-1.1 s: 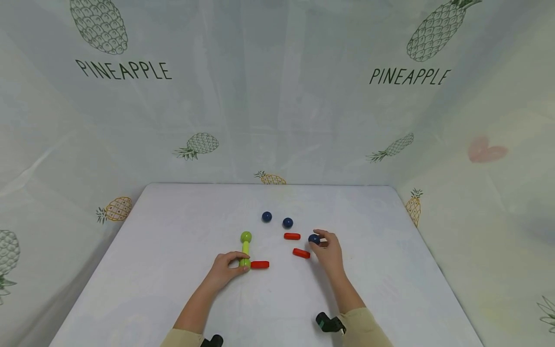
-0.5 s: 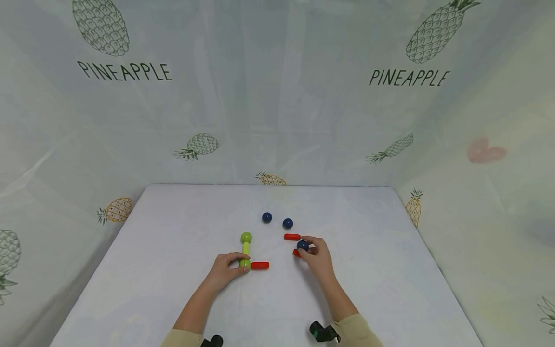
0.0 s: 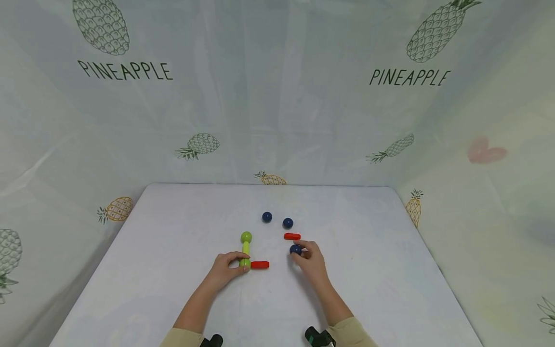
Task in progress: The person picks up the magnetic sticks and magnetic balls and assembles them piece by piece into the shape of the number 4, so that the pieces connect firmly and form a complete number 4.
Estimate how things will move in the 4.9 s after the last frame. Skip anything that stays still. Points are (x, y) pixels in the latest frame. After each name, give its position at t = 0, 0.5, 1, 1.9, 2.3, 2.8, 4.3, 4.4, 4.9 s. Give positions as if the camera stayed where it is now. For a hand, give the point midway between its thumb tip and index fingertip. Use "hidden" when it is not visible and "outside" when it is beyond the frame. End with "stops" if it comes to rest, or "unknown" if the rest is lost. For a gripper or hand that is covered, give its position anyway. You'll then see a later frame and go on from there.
dark blue magnetic ball: (296, 251) (288, 256) (283, 258) (277, 262) stops
right hand: (295, 251) (287, 256) (282, 260) (277, 265) (275, 266) (274, 266) (294, 255) stops

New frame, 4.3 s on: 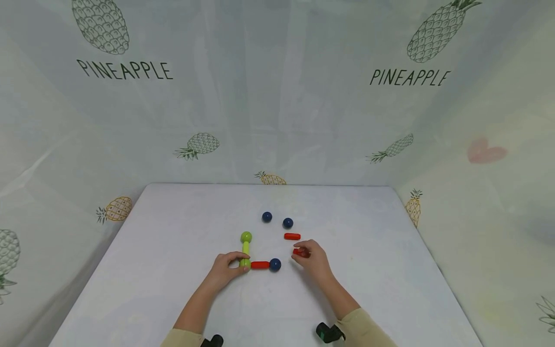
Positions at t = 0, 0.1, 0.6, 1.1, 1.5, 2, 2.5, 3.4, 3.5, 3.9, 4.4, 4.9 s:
red magnetic stick: (301, 253) (301, 253) (301, 253) (301, 252) (299, 250) (299, 250) (296, 248) (285, 247) (284, 246) (280, 245) (277, 245) (275, 245)
right hand: (294, 255) (295, 255) (297, 255) (296, 255) (296, 255) (296, 255) (292, 252) (282, 246) (281, 245) (278, 242) stops

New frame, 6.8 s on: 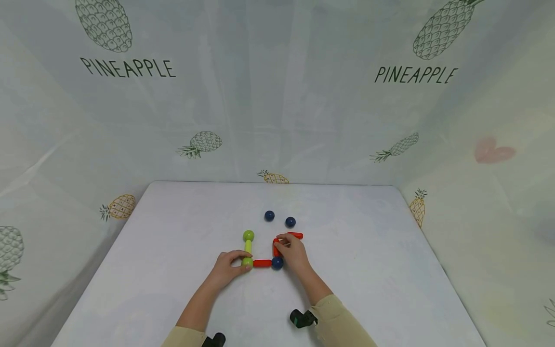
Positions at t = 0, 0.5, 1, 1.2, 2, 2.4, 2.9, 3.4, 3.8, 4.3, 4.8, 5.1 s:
dark blue magnetic ball: (290, 222) (290, 222) (290, 222) (290, 222) (290, 222) (290, 223) (290, 223) (290, 223) (289, 223) (288, 222) (283, 226) (281, 228)
right hand: (276, 244) (280, 241) (286, 233) (289, 231) (292, 225) (292, 225) (291, 225) (291, 225) (291, 225) (289, 223) (284, 227) (281, 229)

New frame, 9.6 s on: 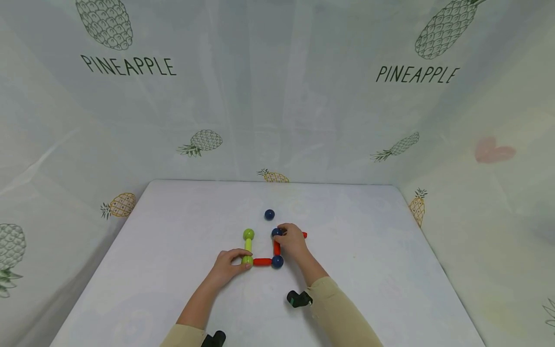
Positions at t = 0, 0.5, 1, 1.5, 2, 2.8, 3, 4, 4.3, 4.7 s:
red magnetic stick: (304, 234) (304, 234) (304, 234) (304, 234) (299, 234) (299, 234) (299, 234) (298, 238) (296, 241) (292, 250)
right hand: (277, 235) (276, 234) (284, 233) (290, 233) (295, 235) (297, 237) (297, 237) (294, 241) (294, 244) (291, 249)

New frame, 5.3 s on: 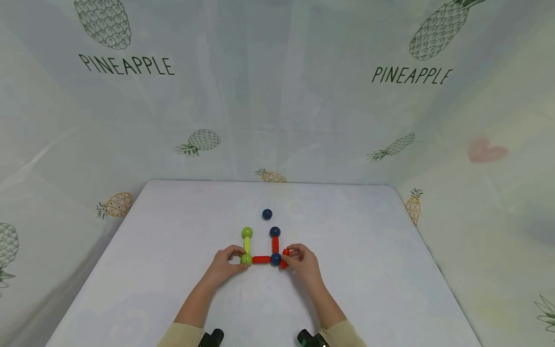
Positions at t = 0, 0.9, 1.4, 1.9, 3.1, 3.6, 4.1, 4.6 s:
red magnetic stick: (284, 258) (279, 271) (280, 274) stops
right hand: (285, 256) (279, 268) (279, 273) (279, 273) (279, 266) (279, 249) (275, 235) (272, 223)

